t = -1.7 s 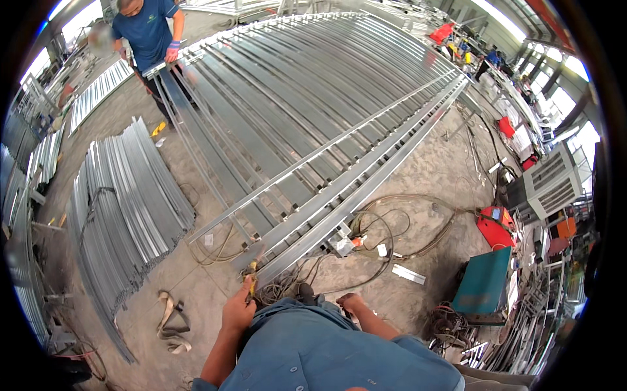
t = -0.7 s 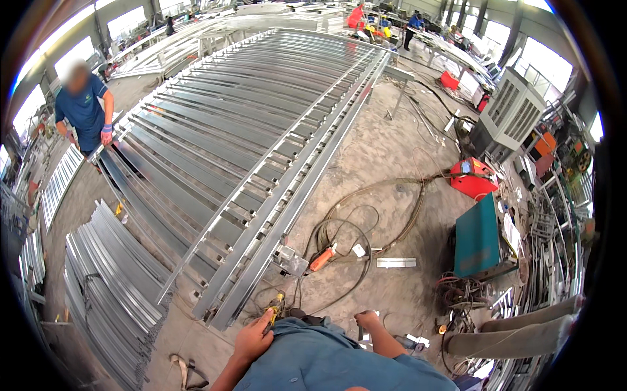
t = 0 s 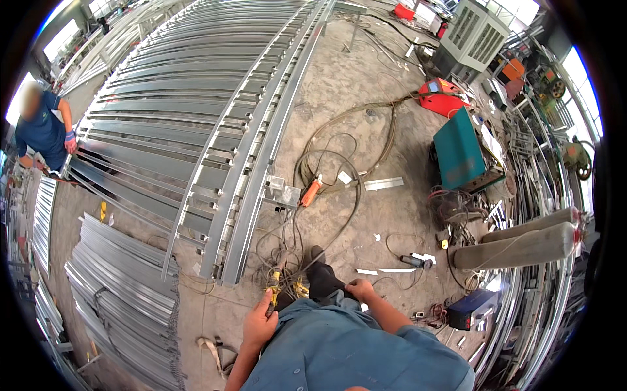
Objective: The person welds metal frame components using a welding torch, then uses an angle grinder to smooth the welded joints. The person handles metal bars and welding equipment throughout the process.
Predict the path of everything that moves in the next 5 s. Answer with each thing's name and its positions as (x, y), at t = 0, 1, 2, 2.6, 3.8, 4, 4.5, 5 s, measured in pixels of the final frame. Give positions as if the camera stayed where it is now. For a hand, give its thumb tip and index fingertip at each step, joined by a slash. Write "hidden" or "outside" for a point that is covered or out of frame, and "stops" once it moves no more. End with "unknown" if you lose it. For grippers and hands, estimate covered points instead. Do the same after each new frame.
welding torch with yellow tape: (273, 293) (325, 182) (344, 137) (363, 102) (395, 144) (398, 168) (403, 212) (383, 255)
short metal tube piece: (349, 295) (410, 260) (410, 180) (406, 146) (389, 118) (372, 126) (346, 172) (325, 230)
left hand: (276, 313)/(268, 289) (333, 201)/(312, 176) (355, 146)/(348, 147) (373, 108)/(368, 110) (410, 140)/(398, 153) (413, 161)/(406, 175) (412, 200)/(412, 212) (388, 242)/(393, 248)
right hand: (347, 286)/(350, 286) (409, 241)/(410, 246) (409, 169)/(411, 172) (407, 137)/(409, 142) (385, 114)/(382, 113) (370, 121)/(365, 119) (345, 167)/(333, 165) (325, 232)/(318, 229)

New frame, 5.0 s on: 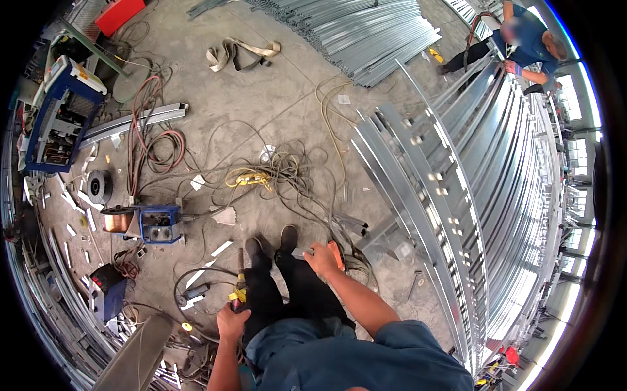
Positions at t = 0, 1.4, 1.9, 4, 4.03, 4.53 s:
welding torch with yellow tape: (239, 294) (231, 233) hidden (447, 330) (446, 331) (437, 340)
short metal tube piece: (306, 253) (333, 189) (290, 277) (466, 328) stops
left hand: (249, 311)/(238, 308) (228, 247)/(220, 243) (228, 269)/(217, 256) (444, 338)/(442, 335) (443, 340)/(441, 337) (436, 349)/(431, 345)
right hand: (304, 253)/(311, 246) (323, 190)/(327, 193) (281, 286)/(284, 282) (464, 330)/(467, 326) stops

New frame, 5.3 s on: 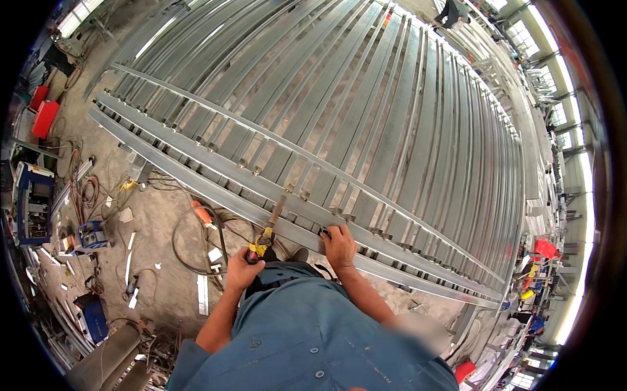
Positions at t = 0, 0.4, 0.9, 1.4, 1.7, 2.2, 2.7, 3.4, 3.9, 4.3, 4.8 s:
welding torch with yellow tape: (261, 246) (259, 240) (265, 241) (264, 243) (265, 243) (266, 245) (269, 248) (262, 230) (268, 261) (271, 285) (314, 286)
short metal tube piece: (323, 232) (332, 238) (337, 236) (332, 232) (331, 233) (328, 232) (327, 232) (363, 254) (368, 249) stops
left hand: (262, 262)/(255, 254) (260, 257)/(253, 249) (264, 258)/(257, 248) (262, 260)/(257, 251) (264, 260)/(258, 251) (262, 261)/(258, 248) (263, 264)/(260, 239) (259, 248)/(262, 232) (272, 277)/(269, 268) (280, 300)/(275, 294) (299, 301)/(310, 285)
right hand: (323, 234)/(329, 231) (337, 246)/(343, 243) (337, 239)/(344, 233) (335, 237)/(339, 228) (333, 239)/(338, 231) (332, 238)/(335, 231) (330, 237)/(333, 231) (361, 258)/(368, 250) (371, 253)/(375, 249) (369, 250)/(371, 243) (369, 250)/(372, 244)

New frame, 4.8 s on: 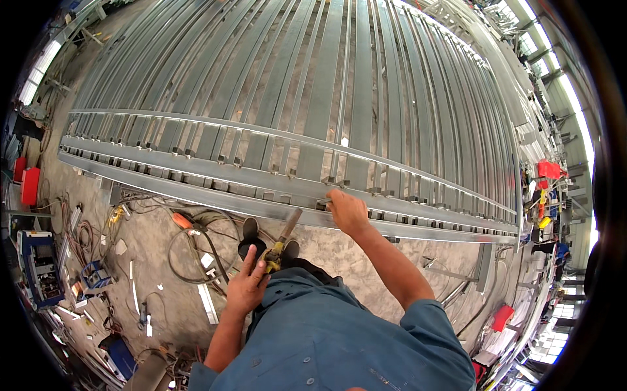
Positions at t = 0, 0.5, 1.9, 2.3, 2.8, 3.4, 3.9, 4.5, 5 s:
welding torch with yellow tape: (273, 256) (293, 233) (310, 208) (297, 215) (303, 213) stops
left hand: (265, 277)/(264, 255) (272, 255)/(294, 240) (292, 216)/(312, 217) (264, 228)/(293, 221) (272, 223)/(301, 221) (287, 218)/(309, 218) (294, 217)/(311, 218) stops

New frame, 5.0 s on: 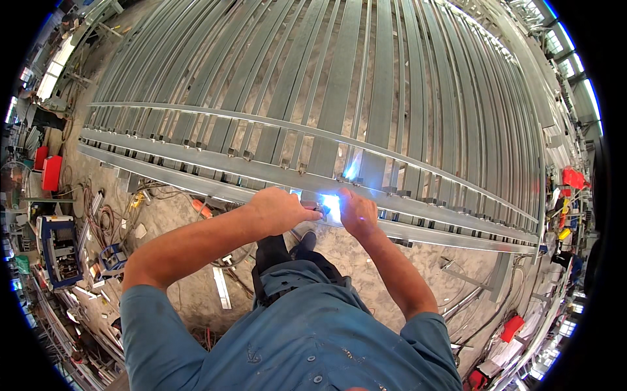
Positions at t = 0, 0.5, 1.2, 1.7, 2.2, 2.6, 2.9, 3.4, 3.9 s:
left hand: (301, 216)/(317, 217) (273, 219)/(305, 215) (283, 219)/(314, 216) (298, 220)/(312, 217) (299, 220)/(312, 217) (294, 218)/(312, 217) (273, 217)/(305, 213) (270, 218)/(306, 212) (279, 218)/(312, 211)

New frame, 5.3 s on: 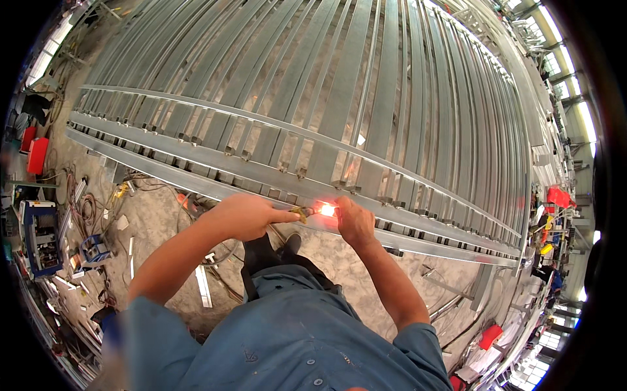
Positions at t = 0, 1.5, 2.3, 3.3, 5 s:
welding torch with yellow tape: (297, 212) (294, 166) (313, 168) (312, 170) (306, 167)
short metal tube piece: (330, 207) (338, 213) (336, 215) (334, 228) (337, 223)
left hand: (260, 224)/(295, 218) (265, 175)/(297, 163) (288, 162)/(317, 169) stops
right hand: (337, 211)/(339, 204) (337, 215)/(345, 219) (333, 219)/(344, 222) (326, 228)/(335, 234) (330, 223)/(336, 228)

